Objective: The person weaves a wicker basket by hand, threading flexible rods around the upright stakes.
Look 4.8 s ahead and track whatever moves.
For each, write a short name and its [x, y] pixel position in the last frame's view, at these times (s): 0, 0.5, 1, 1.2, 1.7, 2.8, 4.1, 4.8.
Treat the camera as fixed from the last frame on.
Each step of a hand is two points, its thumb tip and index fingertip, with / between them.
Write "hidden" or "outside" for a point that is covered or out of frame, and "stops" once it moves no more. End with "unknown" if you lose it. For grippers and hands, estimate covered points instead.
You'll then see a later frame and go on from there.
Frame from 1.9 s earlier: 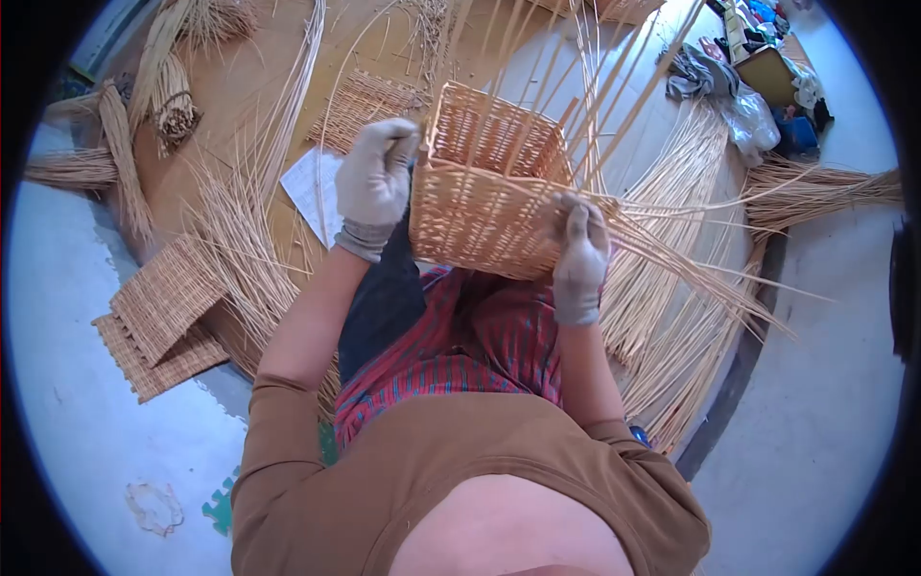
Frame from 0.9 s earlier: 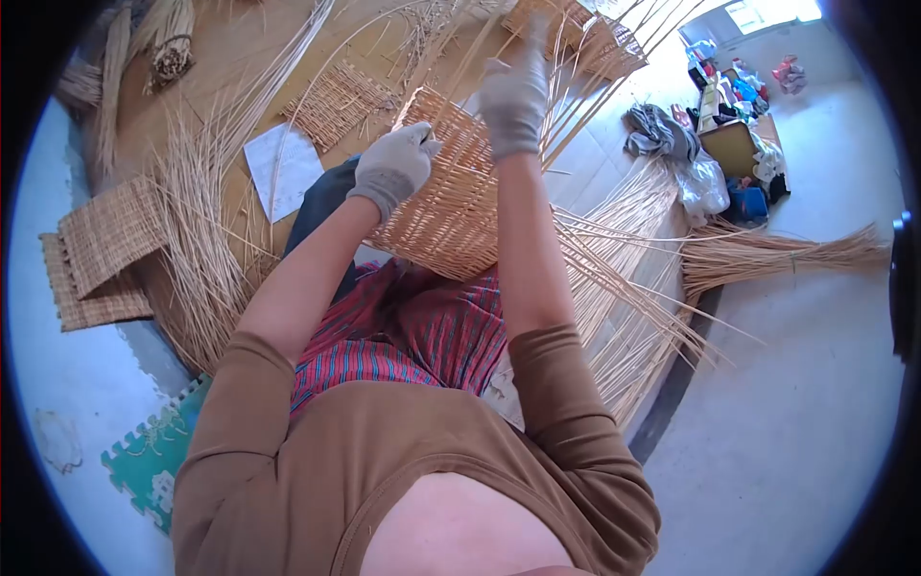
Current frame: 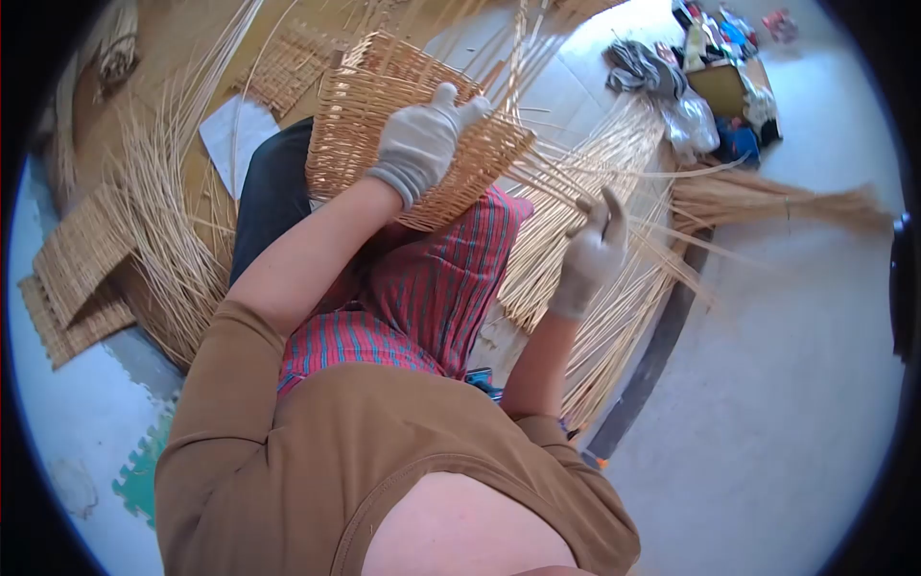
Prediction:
unfinished wicker basket: [407, 132] [414, 161] [402, 142] [400, 138] [391, 128] [391, 128] [386, 136] [393, 138]
left hand: [443, 134]/[478, 103] [414, 108]/[450, 53] [385, 94]/[411, 45] [393, 93]/[420, 42] [447, 95]/[486, 57] [436, 91]/[471, 50] [362, 64]/[346, 54] [300, 108]/[295, 84]
right hand: [597, 207]/[600, 193] [493, 118]/[521, 85] [483, 86]/[499, 77] [463, 104]/[494, 74] [513, 83]/[514, 87] [474, 121]/[520, 78] [418, 75]/[450, 74] [436, 378]/[410, 303]

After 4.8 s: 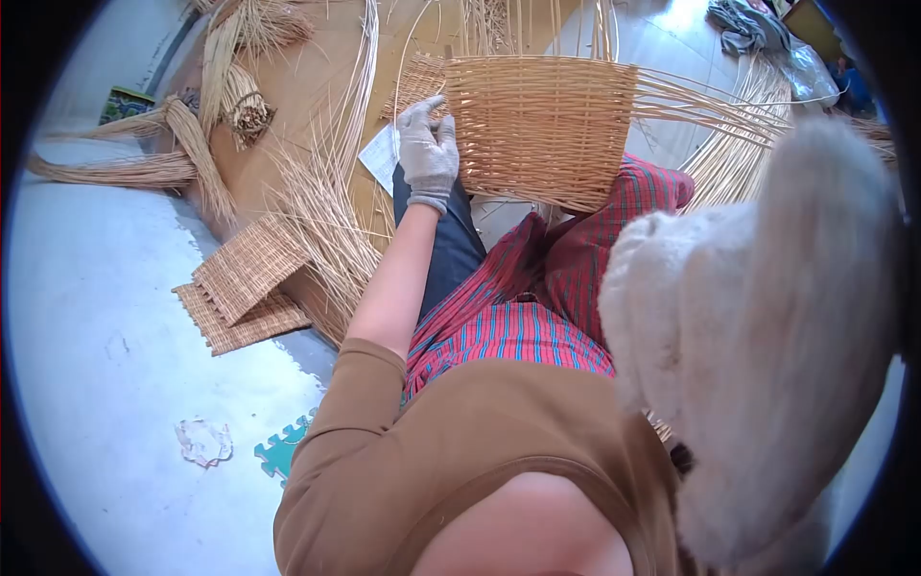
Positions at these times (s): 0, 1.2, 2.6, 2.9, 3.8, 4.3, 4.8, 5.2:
unfinished wicker basket: [540, 130] [539, 127] [557, 75] [587, 80] [579, 91] [543, 145] stops
left hand: [450, 117]/[439, 98] [459, 123]/[455, 111] outside outside outside [337, 61]/[392, 50] [361, 62]/[402, 58] [360, 66]/[402, 63]
right hand: [592, 304]/[567, 240] [585, 268]/[562, 226] outside [688, 9]/[671, 30] [686, 28]/[653, 39] [663, 96]/[629, 98] [573, 209]/[641, 159] [615, 191]/[646, 159]

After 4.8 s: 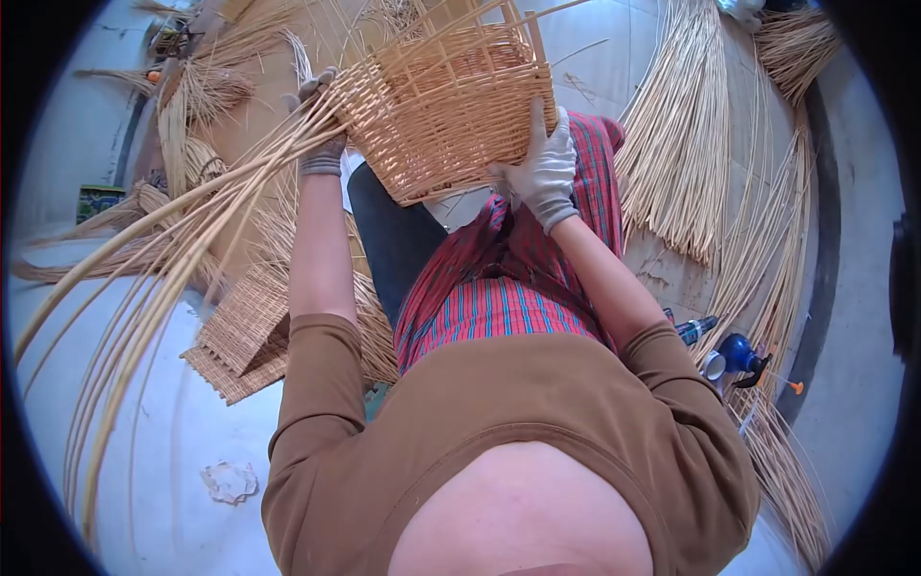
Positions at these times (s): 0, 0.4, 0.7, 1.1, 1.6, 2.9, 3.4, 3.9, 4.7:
unfinished wicker basket: [449, 115] [447, 115] [457, 114] [449, 106] [449, 109] [448, 98] [447, 96] [437, 99] [438, 97]
left hand: [279, 99]/[308, 84] [278, 103]/[308, 89] [297, 116]/[325, 92] [374, 159]/[361, 146] [387, 164]/[363, 147] [422, 114]/[414, 119] [426, 115]/[418, 122] [415, 116]/[410, 115] [423, 71]/[418, 61]
right hand: [501, 167]/[546, 97] [536, 137]/[557, 97] [537, 158]/[559, 122] [504, 54]/[497, 58] [442, 45]/[436, 55] [397, 149]/[394, 128] [300, 14]/[307, 2] [485, 122]/[492, 116] [584, 95]/[575, 89]

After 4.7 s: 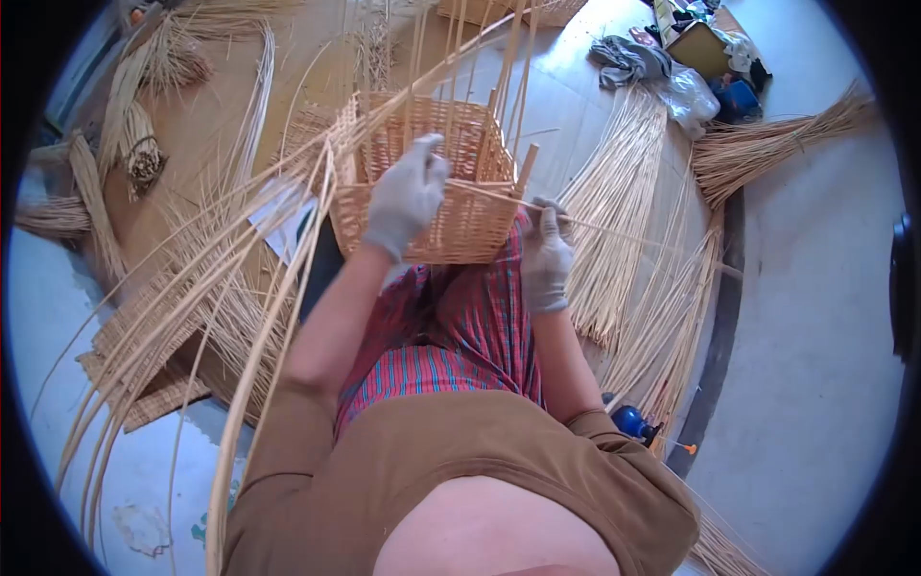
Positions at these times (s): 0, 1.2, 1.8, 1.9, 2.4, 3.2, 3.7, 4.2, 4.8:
left hand: [428, 150]/[424, 137] [296, 246]/[292, 234] [273, 198]/[286, 172] [267, 202]/[283, 184] [367, 190]/[336, 184] [367, 164]/[347, 166] [426, 172]/[423, 179] [415, 152]/[399, 144] [493, 175]/[486, 181]
right hand: [553, 209]/[547, 201] [303, 341]/[277, 310] [372, 318]/[384, 311] [460, 195]/[441, 217] [457, 178]/[456, 165] [448, 130]/[464, 103] [506, 155]/[514, 143] [566, 199]/[556, 191] [602, 146]/[612, 128]

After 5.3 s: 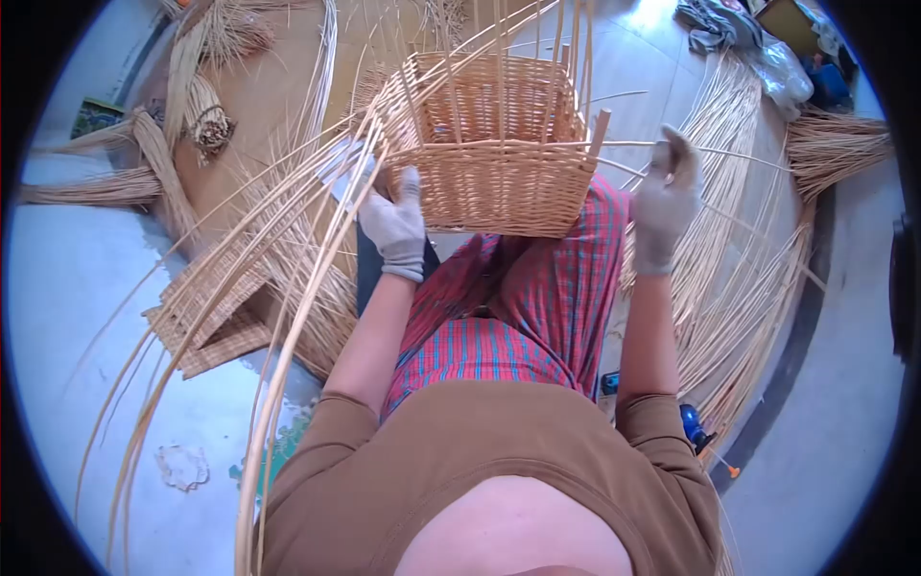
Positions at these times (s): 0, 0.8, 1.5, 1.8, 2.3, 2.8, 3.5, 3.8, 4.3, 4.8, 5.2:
unfinished wicker basket: [489, 147] [483, 153] [467, 150] [445, 153] [459, 150] [474, 148] [484, 148] [484, 148] [469, 133] [466, 129] [457, 133]
left hand: [416, 170]/[392, 160] [290, 221]/[299, 197] [437, 132]/[441, 115] [452, 136]/[452, 128] [468, 106]/[456, 102] [532, 136]/[511, 147] [367, 230]/[352, 209] [284, 173]/[296, 155] [393, 140]/[379, 116] [400, 127]/[386, 91] [400, 140]/[381, 104]
right hand: [657, 146]/[660, 132] [367, 211]/[327, 198] [420, 31]/outside [586, 137]/[569, 121] [624, 156]/[642, 149] [660, 170]/[671, 152] [334, 362]/[317, 333] [435, 267]/[449, 242] [533, 128]/[535, 113] [378, 5]/outside [535, 129]/[528, 118]

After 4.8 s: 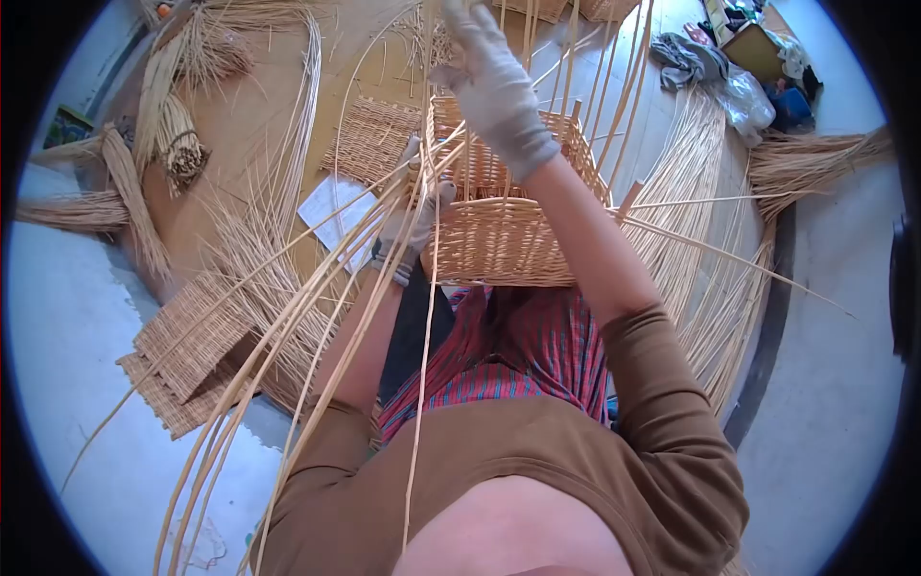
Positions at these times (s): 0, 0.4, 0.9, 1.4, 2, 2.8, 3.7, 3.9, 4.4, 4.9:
unfinished wicker basket: [515, 194] [506, 197] [518, 204] [522, 215] [519, 212] [513, 211] [523, 210] [522, 209] [538, 214] [533, 212]
left hand: [451, 188]/[420, 142] [436, 196]/[409, 153] [524, 202]/[516, 196] [515, 187]/[502, 175] [595, 206]/[578, 206] [584, 223]/[594, 196] [427, 254]/[407, 229] [448, 249]/[423, 221] [452, 238]/[419, 206] [449, 237]/[421, 206]
right hand: [452, 53]/[456, 22] [590, 204]/[582, 192] [612, 199]/[617, 178] [652, 234]/[652, 221] [716, 152]/[734, 133] [577, 258]/[580, 231] [608, 193]/[624, 185] [624, 194]/[651, 186] [472, 101]/[511, 128] [471, 54]/[485, 36]

